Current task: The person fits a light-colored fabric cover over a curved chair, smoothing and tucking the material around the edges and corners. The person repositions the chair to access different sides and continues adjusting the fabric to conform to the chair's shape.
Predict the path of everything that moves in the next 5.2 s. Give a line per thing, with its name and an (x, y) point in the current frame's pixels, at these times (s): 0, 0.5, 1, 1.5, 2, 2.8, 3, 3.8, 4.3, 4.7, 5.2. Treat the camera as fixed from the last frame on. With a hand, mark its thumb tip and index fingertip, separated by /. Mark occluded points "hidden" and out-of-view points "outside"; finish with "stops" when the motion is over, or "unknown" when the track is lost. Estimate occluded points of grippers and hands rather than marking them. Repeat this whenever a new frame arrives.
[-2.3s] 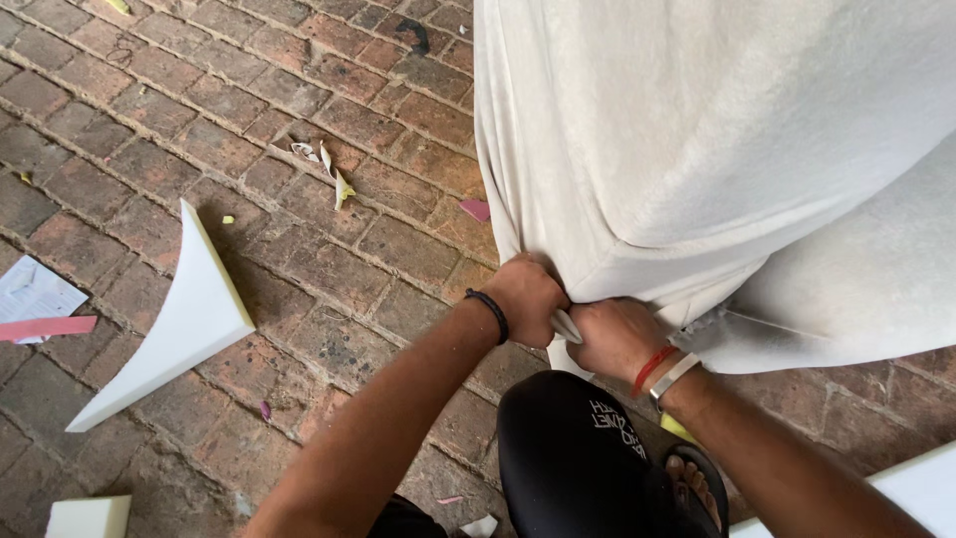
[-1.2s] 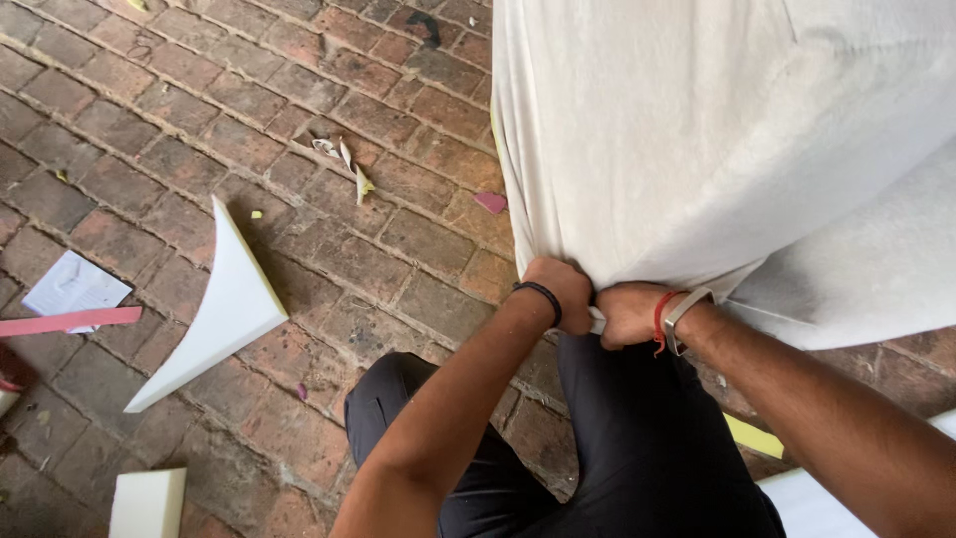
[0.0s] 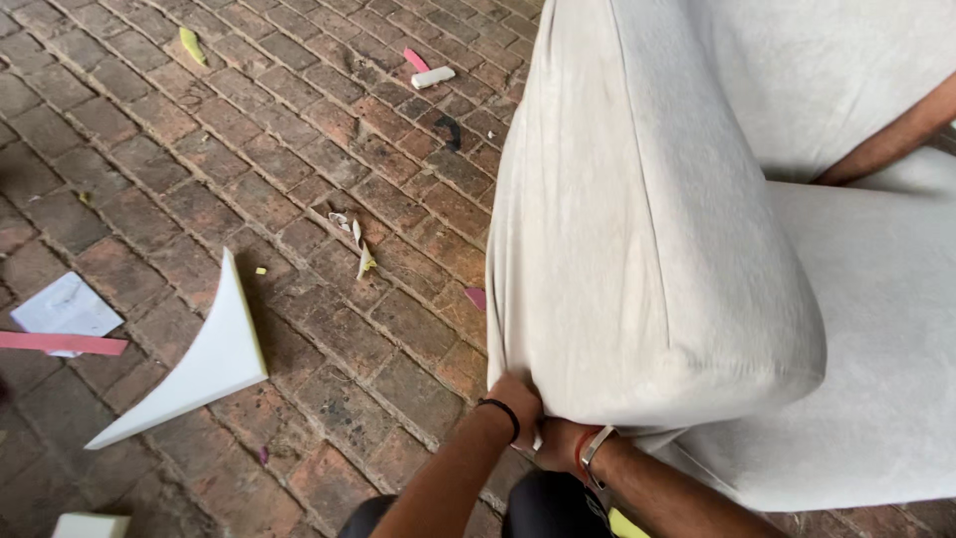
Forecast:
light beige fabric chair cover: (717, 247) (700, 209) (697, 172) (697, 172) (697, 172) (697, 172) (604, 198) (620, 196) (618, 180) (622, 182) (619, 188)
left hand: (522, 438)/(522, 414) (355, 454)/(378, 428) (411, 185)/(420, 191) (416, 94)/(423, 111) (451, 41)/(457, 59) (517, 144)/(539, 142) (532, 143)/(551, 127) (567, 114)/(570, 110) (556, 104)/(559, 101) (550, 118)/(556, 115) (547, 137)/(551, 140)
right hand: (546, 457)/(553, 450) (421, 407)/(456, 367) (509, 71)/(541, 42) outside outside (508, 80)/(529, 74) (520, 112)/(533, 99) (539, 107)/(540, 104) (538, 107)/(538, 105) (540, 117)/(538, 116) (528, 130)/(531, 132)

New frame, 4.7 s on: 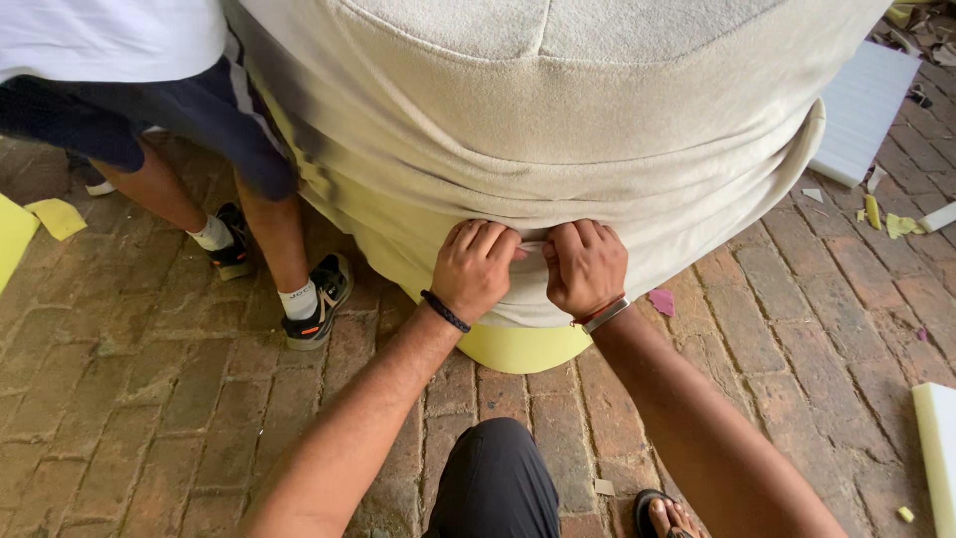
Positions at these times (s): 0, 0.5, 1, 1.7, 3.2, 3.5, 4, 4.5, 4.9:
light beige fabric chair cover: (545, 134) (541, 144) (523, 162) (515, 131) (548, 168) (558, 189) (540, 209) (540, 215) (538, 228)
left hand: (524, 245)/(513, 243) (526, 256)/(517, 257) (519, 324)/(499, 338) (516, 301)/(495, 317) (551, 318)/(544, 319) (492, 343)/(479, 312) (478, 304)/(484, 302) (498, 368)/(488, 366) (498, 396)/(481, 375)
right hand: (550, 244)/(558, 240) (544, 276)/(556, 260) (539, 334)/(533, 328) (594, 299)/(580, 292) (634, 282)/(639, 265) (586, 345)/(587, 324) (552, 320)/(552, 305) (534, 359)/(545, 332) (548, 380)/(548, 380)

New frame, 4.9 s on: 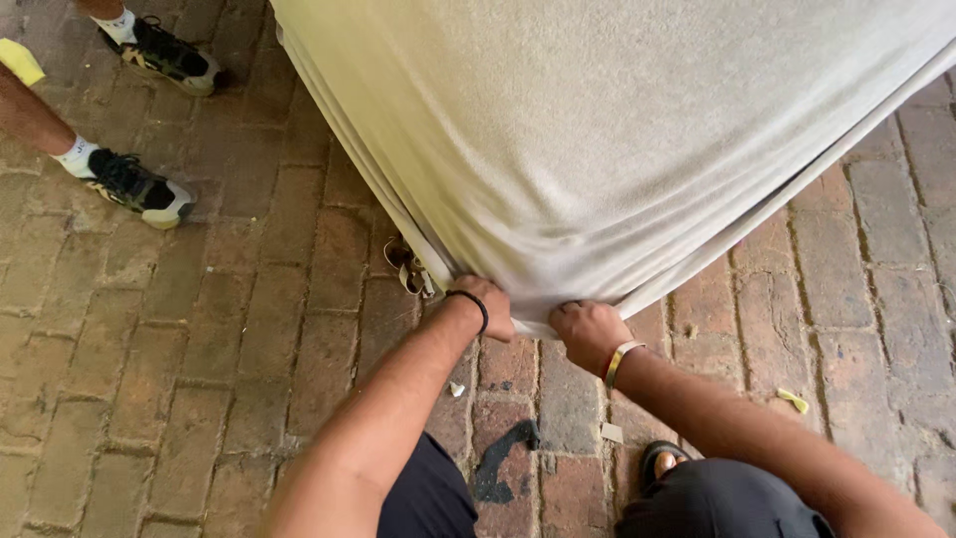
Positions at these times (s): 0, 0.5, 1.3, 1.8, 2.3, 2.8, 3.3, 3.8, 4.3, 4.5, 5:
light beige fabric chair cover: (583, 120) (573, 109) (573, 98) (571, 71) (563, 131) (568, 120) (583, 71) (552, 70) (561, 72) (567, 54) outside
left hand: (502, 336)/(485, 307) (482, 328)/(477, 314) (455, 296)/(456, 291) (469, 280)/(481, 273) (545, 316)/(543, 283) (568, 316)/(569, 296) (639, 317)/(630, 303) (615, 322)/(610, 305) (620, 312)/(609, 295) (612, 306)/(596, 294) (774, 203)/(772, 195)
right hand: (567, 323)/(567, 321) (564, 326)/(563, 321) (554, 338)/(558, 336) (545, 322)/(544, 324) (562, 319)/(553, 314) (678, 305)/(668, 294) (679, 307)/(676, 308) (653, 297)/(645, 296) (783, 209)/(788, 200) (754, 187)/(763, 190) (735, 175)/(738, 178)

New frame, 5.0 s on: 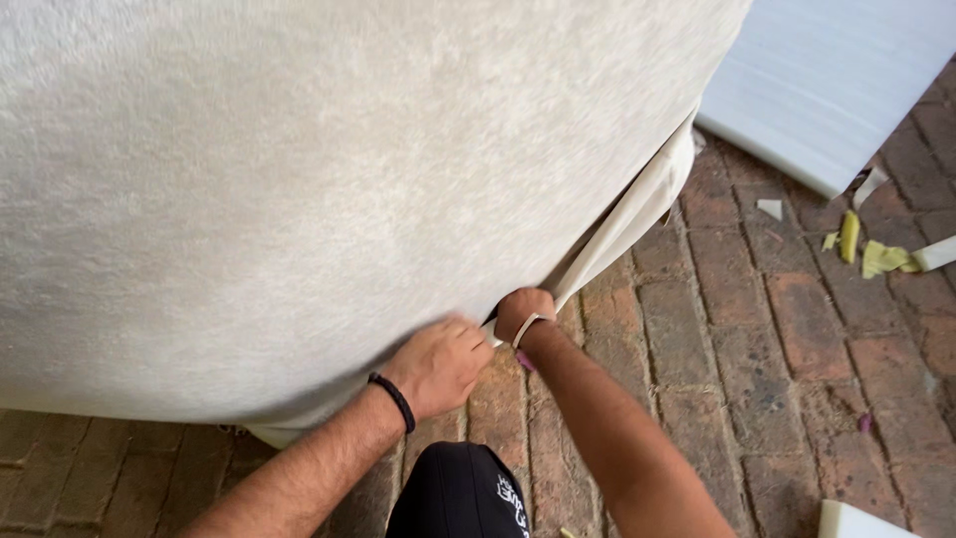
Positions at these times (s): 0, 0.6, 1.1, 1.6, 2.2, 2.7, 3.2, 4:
light beige fabric chair cover: (336, 187) (359, 166) (419, 150) (507, 98) (507, 118) (462, 164) (436, 174) (463, 161)
left hand: (476, 366)/(480, 356) (480, 296)/(518, 251) (639, 273)/(654, 215) (676, 284)/(668, 221) (676, 265)/(677, 222) (613, 248)/(620, 235) (607, 218)/(610, 200) (675, 172)/(665, 184)
right hand: (503, 318)/(514, 318) (556, 338)/(544, 320) (733, 407)/(731, 392) (820, 282)/(814, 276) (753, 203)/(756, 199) (633, 147)/(615, 158) (606, 148)/(611, 166) (620, 129)/(591, 163)

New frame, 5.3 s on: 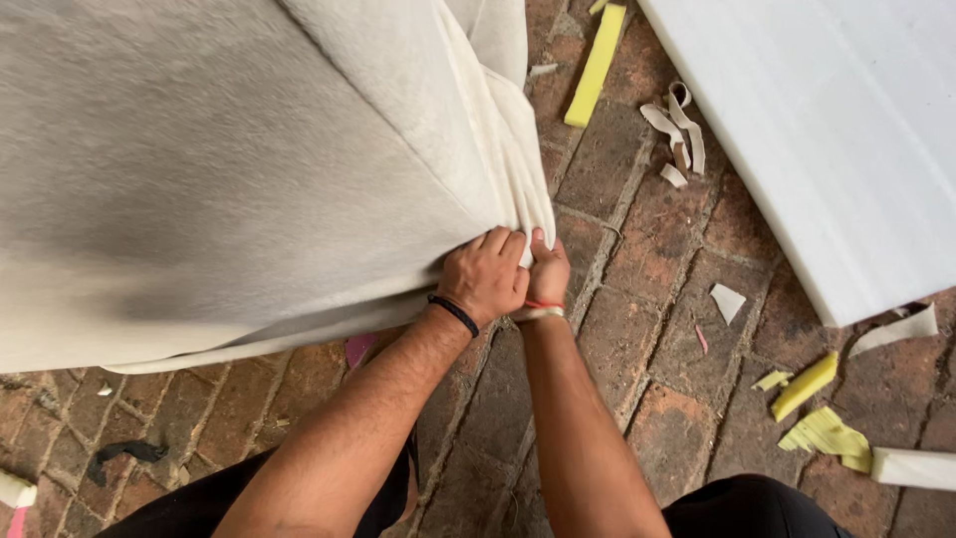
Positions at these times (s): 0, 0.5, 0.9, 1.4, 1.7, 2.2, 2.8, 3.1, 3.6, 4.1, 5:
light beige fabric chair cover: (261, 172) (269, 178) (291, 185) (289, 186) (290, 188) (285, 162) (218, 116) (210, 100) (215, 113) (247, 138) (277, 183)
left hand: (519, 262)/(515, 239) (474, 310)/(499, 270) (474, 314)/(502, 267) (477, 318)/(504, 269) (483, 307)/(509, 270) (483, 311)/(493, 276) (495, 271)/(496, 229) (505, 266)/(501, 239) (500, 270)/(491, 238) (506, 270)/(499, 233) (458, 322)/(487, 299)
right hand: (542, 229)/(529, 221) (527, 208)/(533, 221) (523, 234)/(519, 233) (519, 267)/(536, 246) (531, 270)/(542, 269) (524, 257)/(542, 243) (490, 122)/(488, 143) (495, 71)/(503, 79) (476, 121)/(482, 135) (539, 205)/(551, 188) (517, 255)/(518, 260)

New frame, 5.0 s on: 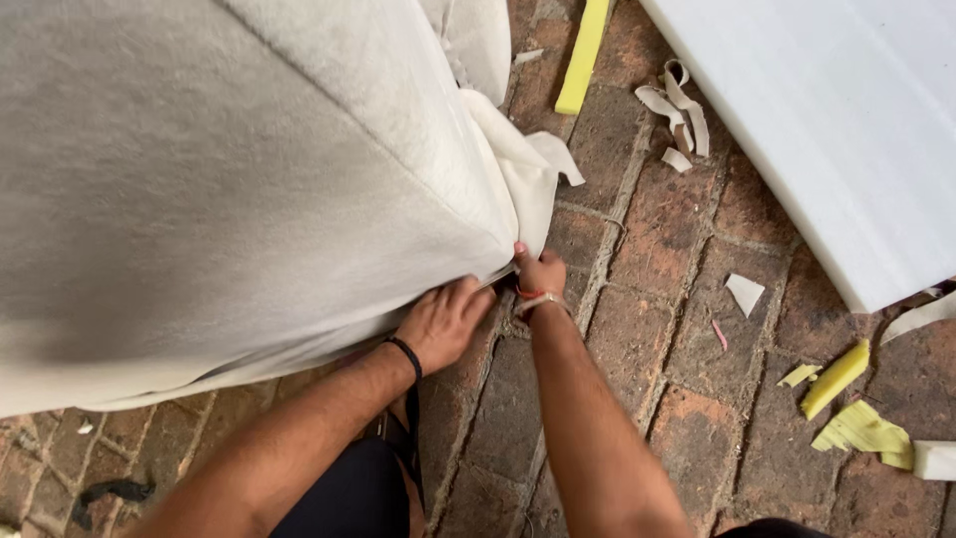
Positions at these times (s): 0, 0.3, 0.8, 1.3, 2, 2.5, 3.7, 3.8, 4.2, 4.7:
light beige fabric chair cover: (254, 187) (242, 192) (254, 216) (308, 169) (307, 201) (324, 207) (284, 148) (262, 140) outside outside
left hand: (462, 324)/(492, 297) (467, 303)/(479, 280) (464, 319)/(484, 295) (211, 457)/(228, 428) (266, 344)/(270, 324) (305, 366)/(309, 374) (279, 366)/(292, 342) (256, 374)/(270, 350) (17, 489)/(63, 468) outside
right hand: (520, 247)/(520, 253) (523, 239)/(539, 245) (526, 262)/(555, 254) (330, 339)/(331, 319) (315, 372)/(301, 328) (310, 370)/(306, 357) (315, 380)/(316, 356) (282, 391)/(279, 364) outside outside

